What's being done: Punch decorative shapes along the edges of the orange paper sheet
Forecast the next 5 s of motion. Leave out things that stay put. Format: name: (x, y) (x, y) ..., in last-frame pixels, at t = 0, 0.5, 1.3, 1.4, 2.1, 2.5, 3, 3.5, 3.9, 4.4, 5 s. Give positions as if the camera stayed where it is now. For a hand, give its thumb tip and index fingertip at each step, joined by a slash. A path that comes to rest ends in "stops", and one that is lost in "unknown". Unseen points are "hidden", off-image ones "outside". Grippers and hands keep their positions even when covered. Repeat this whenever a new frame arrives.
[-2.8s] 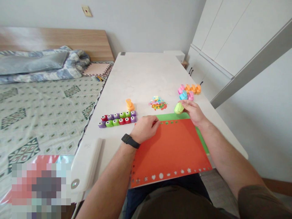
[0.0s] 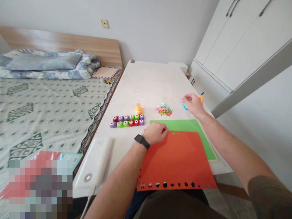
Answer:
orange paper sheet: (176, 159) (175, 159) (174, 153) (174, 153) (175, 151) (175, 152) (174, 151) (174, 151) stops
orange lever craft punch: (139, 109) (138, 111) (181, 114) (182, 117) (183, 118) (184, 118) (183, 119) (184, 121) (183, 123) stops
left hand: (167, 130)/(164, 134) (167, 130)/(165, 133) (165, 126)/(162, 130) (164, 125)/(162, 130) stops
right hand: (183, 99)/(185, 97) (133, 108)/(140, 107) (182, 114)/(180, 107) (184, 117)/(181, 111) (185, 116)/(182, 113) (187, 115)/(183, 113) (186, 115)/(183, 115) (186, 117)/(182, 117) (185, 121)/(181, 119) stops

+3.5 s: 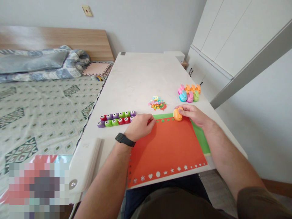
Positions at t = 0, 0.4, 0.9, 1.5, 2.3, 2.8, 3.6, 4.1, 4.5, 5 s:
orange lever craft punch: (178, 114) (177, 117) (178, 118) (177, 118) (176, 118) (177, 118) (175, 119) stops
left hand: (155, 120)/(153, 125) (154, 120)/(153, 124) (153, 120)/(152, 124) (155, 121)/(153, 124) (165, 122)/(163, 124) stops
right hand: (179, 111)/(175, 110) (177, 115)/(174, 113) (177, 116)/(174, 113) (177, 117)/(174, 114) (177, 117)/(173, 114) (176, 116)/(174, 113) (175, 118)/(173, 115) (174, 118)/(173, 115) stops

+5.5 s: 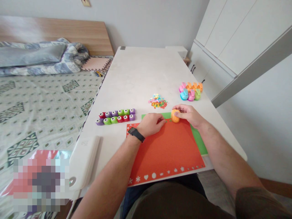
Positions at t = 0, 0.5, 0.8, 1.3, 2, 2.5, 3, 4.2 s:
orange paper sheet: (163, 148) (164, 148) (164, 149) (164, 152) stops
orange lever craft punch: (175, 116) (180, 106) (180, 107) (179, 108) (175, 115) (170, 110) (173, 111) (166, 107)
left hand: (165, 121)/(163, 123) (164, 122)/(163, 124) (166, 124)/(164, 126) (167, 128)/(167, 129) (166, 130)/(167, 132) stops
right hand: (174, 113)/(173, 110) (182, 102)/(180, 101) (182, 101)/(180, 103) (182, 102)/(179, 105) (177, 108)/(175, 110) (169, 104)/(168, 106) (175, 104)/(171, 106) (165, 99)/(165, 103)

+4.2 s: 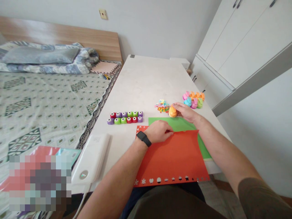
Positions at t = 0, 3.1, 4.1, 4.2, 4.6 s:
orange lever craft punch: (172, 111) (204, 102) stops
right hand: (172, 104)/(172, 108) (194, 105)/(202, 99) unknown

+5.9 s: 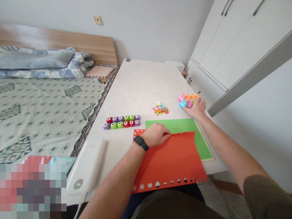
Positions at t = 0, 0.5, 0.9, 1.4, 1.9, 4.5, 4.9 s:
small red craft punch: (109, 120) (109, 120) (109, 120) (109, 120) (109, 120) (103, 118) (130, 103)
right hand: (183, 107)/(194, 99) (183, 105)/(193, 99) (183, 105)/(195, 99) (191, 109)/(204, 105) (194, 109)/(203, 106) (104, 118)/(107, 117) (132, 103)/(136, 101)

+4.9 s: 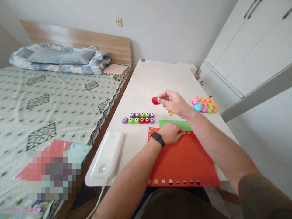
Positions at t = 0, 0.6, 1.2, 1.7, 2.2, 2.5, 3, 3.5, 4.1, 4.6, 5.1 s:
orange paper sheet: (181, 157) (183, 155) (178, 155) (178, 154) (177, 154) stops
small red craft punch: (155, 100) (201, 117) (195, 122) (193, 125) stops
left hand: (183, 134)/(180, 135) (184, 129)/(179, 133) (178, 128)/(173, 131) (178, 128)/(172, 131) (177, 128)/(172, 132) (177, 128)/(172, 132) (177, 129)/(172, 132) (177, 129)/(172, 132) (177, 129)/(172, 132) (186, 128)/(181, 125) (196, 131)/(188, 127)
right hand: (156, 101)/(158, 99) (203, 119)/(198, 113) (196, 125)/(189, 119) (193, 129)/(186, 122) (192, 129)/(186, 123) (192, 130)/(186, 124) (191, 131)/(187, 126) stops

